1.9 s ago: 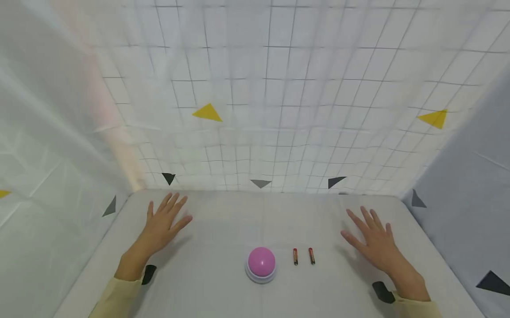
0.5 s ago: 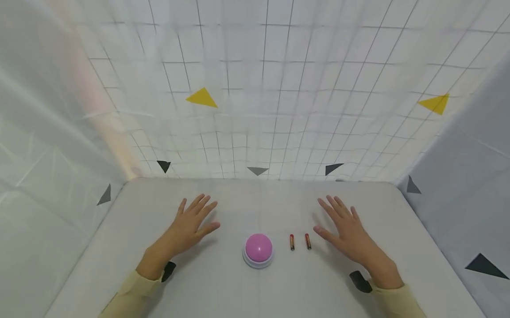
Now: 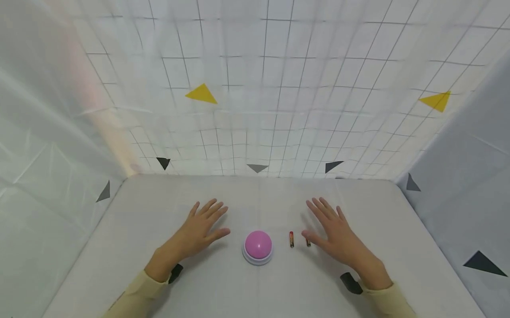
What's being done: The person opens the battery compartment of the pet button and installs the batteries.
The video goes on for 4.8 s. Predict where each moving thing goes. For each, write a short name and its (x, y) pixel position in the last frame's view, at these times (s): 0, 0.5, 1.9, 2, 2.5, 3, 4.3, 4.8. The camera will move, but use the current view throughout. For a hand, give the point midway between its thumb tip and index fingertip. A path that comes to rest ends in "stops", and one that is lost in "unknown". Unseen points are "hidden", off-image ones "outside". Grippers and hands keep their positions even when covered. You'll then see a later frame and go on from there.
left hand: (233, 220) (243, 229) (256, 248) (257, 249) (258, 251) (257, 255) (256, 248) (261, 247)
right hand: (310, 218) (291, 231) (269, 247) (269, 247) (266, 248) (266, 250) stops

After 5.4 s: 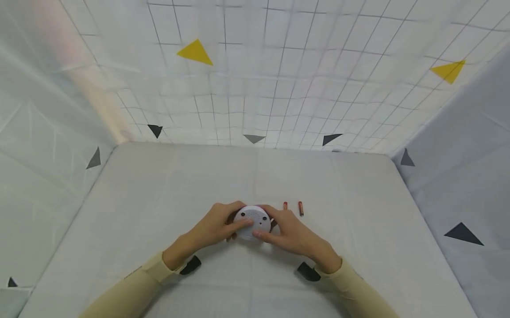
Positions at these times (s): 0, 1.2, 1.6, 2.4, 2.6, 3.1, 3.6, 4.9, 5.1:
right hand: (258, 222) (261, 227) (262, 232) (262, 231) (262, 230) (265, 230) (260, 231) stops

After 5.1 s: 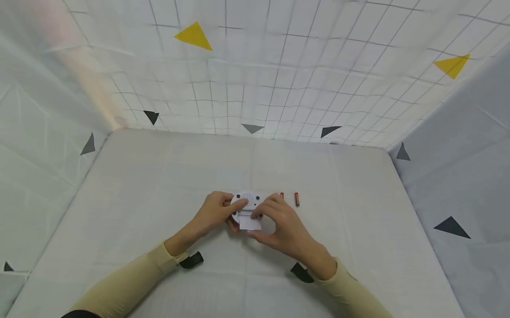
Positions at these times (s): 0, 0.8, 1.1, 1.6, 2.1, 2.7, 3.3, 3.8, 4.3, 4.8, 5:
white battery cover: (250, 223) (291, 207) (303, 203) (311, 199) (315, 202) stops
red and black battery: (282, 198) (282, 198) (282, 198) (282, 198) (282, 198) (282, 198) (281, 198) (279, 199) (279, 199) (272, 205) (269, 209)
right hand: (257, 226) (296, 212) (308, 205) (318, 201) (321, 204) (313, 200) (288, 200) (286, 202) (287, 200) (281, 207) (276, 211)

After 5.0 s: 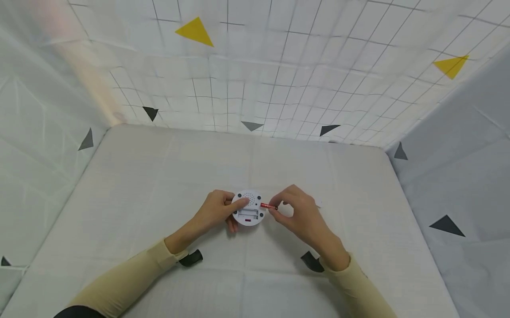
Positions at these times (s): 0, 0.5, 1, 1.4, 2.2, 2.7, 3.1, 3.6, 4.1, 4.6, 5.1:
red and black battery: (269, 207) (262, 213) (257, 215) (256, 212) (250, 213) stops
right hand: (275, 209) (270, 215) (266, 217) (273, 212) (265, 216) (265, 217) (263, 220) (266, 214) (292, 197) (304, 192) (302, 196)

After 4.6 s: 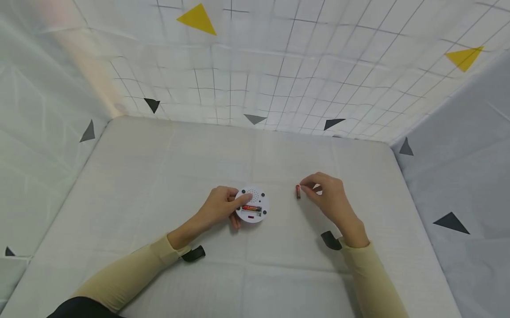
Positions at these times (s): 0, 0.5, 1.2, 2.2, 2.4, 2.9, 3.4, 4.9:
red and black battery: (298, 192) (298, 192) (293, 195) (285, 196) (283, 197) (277, 202) (270, 207) (256, 216)
right hand: (308, 187) (306, 192) (296, 196) (288, 199) (286, 200) (279, 205) (271, 209) (257, 219)

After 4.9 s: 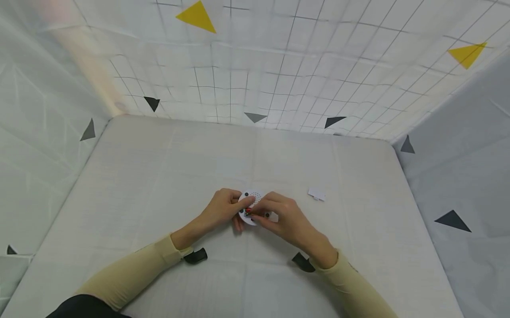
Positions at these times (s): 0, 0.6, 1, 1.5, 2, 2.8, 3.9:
right hand: (258, 218) (255, 224) (256, 222) (256, 221) (257, 221) (259, 221) (307, 188)

